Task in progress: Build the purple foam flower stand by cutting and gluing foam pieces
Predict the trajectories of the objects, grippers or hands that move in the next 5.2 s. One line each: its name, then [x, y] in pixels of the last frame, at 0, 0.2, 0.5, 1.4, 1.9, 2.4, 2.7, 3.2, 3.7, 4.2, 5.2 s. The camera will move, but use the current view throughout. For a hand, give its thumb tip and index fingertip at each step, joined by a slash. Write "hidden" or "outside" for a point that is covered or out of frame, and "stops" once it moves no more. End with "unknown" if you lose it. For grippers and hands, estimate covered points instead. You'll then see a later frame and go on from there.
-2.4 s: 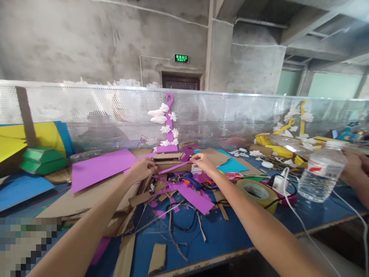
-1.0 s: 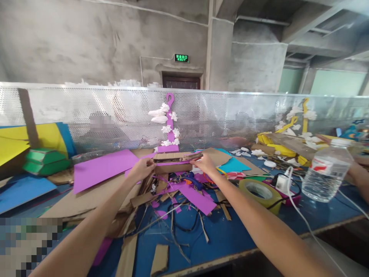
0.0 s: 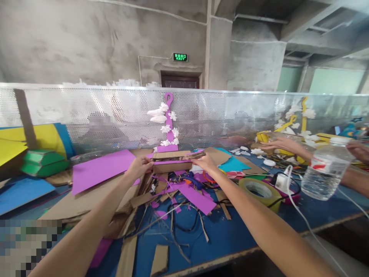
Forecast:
thin purple foam strip: [172, 162] [172, 162] [172, 161] [173, 157] [165, 154] [182, 182] stops
left hand: [158, 163]/[151, 164] [158, 164]/[151, 163] [158, 162]/[151, 162] [156, 158]/[152, 159] [157, 158]/[150, 160] [158, 167]/[157, 161] [158, 160]/[155, 153] stops
right hand: [191, 160]/[192, 158] [190, 161]/[193, 158] [191, 159]/[194, 158] [191, 155]/[192, 156] [191, 156]/[191, 156] [191, 157]/[191, 156] [191, 158]/[191, 156] [192, 157]/[191, 155] [193, 185]/[193, 176] [194, 181]/[192, 172] [195, 179]/[192, 171]

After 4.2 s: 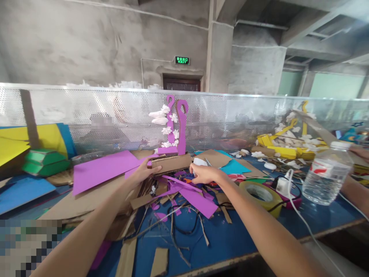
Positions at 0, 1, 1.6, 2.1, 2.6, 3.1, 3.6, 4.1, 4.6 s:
thin purple foam strip: [182, 183] [182, 183] [182, 183] [182, 185] [170, 202] stops
blue hot glue gun: [189, 178] [189, 178] [189, 178] [189, 178] [189, 178] [189, 178] [190, 175] [181, 166] [197, 146]
left hand: [161, 166]/[157, 158] [159, 160]/[156, 156] [157, 162]/[158, 160] [163, 182]/[166, 181] [163, 181]/[167, 181] [161, 185]/[163, 188] [156, 179]/[160, 178] [153, 163]/[151, 166] [154, 164]/[153, 165]
right hand: [194, 183]/[192, 174] [195, 181]/[193, 173] [195, 184]/[193, 174] [195, 184]/[193, 175] [195, 184]/[193, 175] [195, 184]/[193, 175] [196, 180]/[195, 172] [190, 173]/[191, 166] [198, 149]/[202, 146]

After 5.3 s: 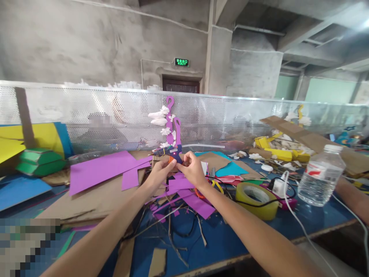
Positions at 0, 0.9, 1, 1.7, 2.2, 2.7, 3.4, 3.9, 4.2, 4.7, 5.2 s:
cardboard base with purple foam hook: [176, 138] [176, 138] [176, 138] [172, 162] [172, 162] [171, 162] [170, 162] [169, 162] [168, 165] [168, 167] [165, 169]
blue hot glue gun: [176, 155] [174, 157] [179, 164] [200, 152] [197, 157] [197, 157] [191, 159] [195, 158] [192, 159] [188, 160] [182, 166]
left hand: [177, 161]/[179, 164] [177, 162]/[179, 167] [180, 164]/[181, 169] [152, 157]/[151, 153] [156, 161]/[155, 158] [153, 164]/[152, 163] [156, 160]/[155, 157] [161, 168]/[152, 165] [162, 170]/[152, 163] [164, 172]/[158, 158] [165, 173]/[158, 159]

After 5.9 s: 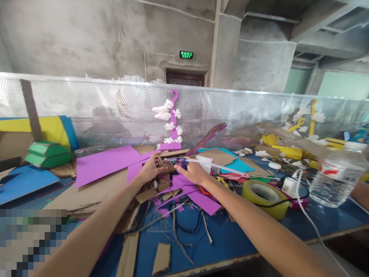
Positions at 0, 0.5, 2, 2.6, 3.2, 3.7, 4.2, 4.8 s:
cardboard base with purple foam hook: [168, 164] [167, 164] [172, 161] [173, 160] [173, 160] [175, 159] stops
blue hot glue gun: [180, 162] [182, 162] [190, 157] [195, 154] [193, 154] [200, 151] [199, 151] [204, 148]
right hand: [176, 166]/[178, 166] [177, 165]/[180, 167] [184, 157]/[185, 162] [190, 154]/[190, 158] [188, 154]/[188, 157] [195, 151]/[196, 156] [194, 152]/[195, 155] [199, 148]/[200, 154]

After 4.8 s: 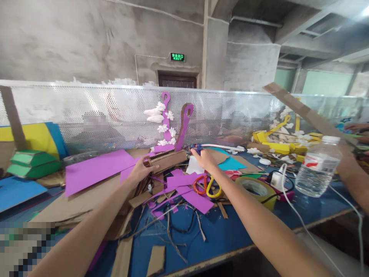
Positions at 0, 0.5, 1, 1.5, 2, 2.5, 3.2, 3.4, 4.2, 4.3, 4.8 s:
cardboard base with purple foam hook: [169, 160] [169, 159] [168, 161] [164, 151] [161, 152] [161, 153] [162, 155] stops
blue hot glue gun: [197, 149] [198, 148] [190, 152] [199, 146] [195, 161] [196, 164] [197, 170] [197, 170] hidden hidden hidden
left hand: [160, 166]/[153, 156] [160, 165]/[153, 156] [160, 166]/[153, 156] [155, 158]/[148, 155] [152, 159]/[144, 155] [152, 160]/[144, 156] [153, 162]/[146, 157] stops
right hand: [192, 150]/[193, 155] [193, 148]/[196, 154] [185, 151]/[187, 159] [193, 156]/[197, 153] [193, 164]/[199, 167] [194, 175]/[199, 170] [171, 186]/[163, 188] [169, 188]/[159, 187] [168, 165]/[167, 163] [168, 165]/[168, 163] [167, 190]/[163, 190]

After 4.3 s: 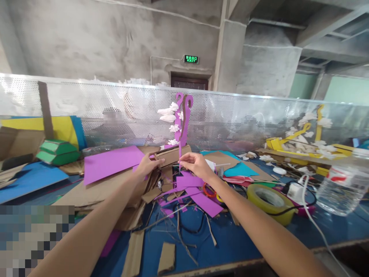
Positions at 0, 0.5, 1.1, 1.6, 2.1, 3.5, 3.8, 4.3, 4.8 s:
cardboard base with purple foam hook: [173, 155] [174, 155] [174, 155] [176, 154] [177, 160] [179, 162] stops
thin purple foam strip: [174, 200] [174, 200] [173, 193] [172, 164] [176, 164] [179, 155] [179, 158] stops
left hand: [165, 159]/[158, 154] [165, 161]/[158, 154] [166, 161]/[158, 154] [166, 160]/[159, 152] [169, 166]/[165, 152] [170, 165]/[165, 152] [169, 168]/[165, 149] [166, 158]/[166, 156] [167, 159]/[165, 162]
right hand: [180, 164]/[180, 162] [178, 188]/[173, 187] [188, 194]/[189, 193] [187, 169]/[185, 167] [190, 165]/[191, 165] [196, 157]/[195, 154] [195, 158]/[200, 157] stops

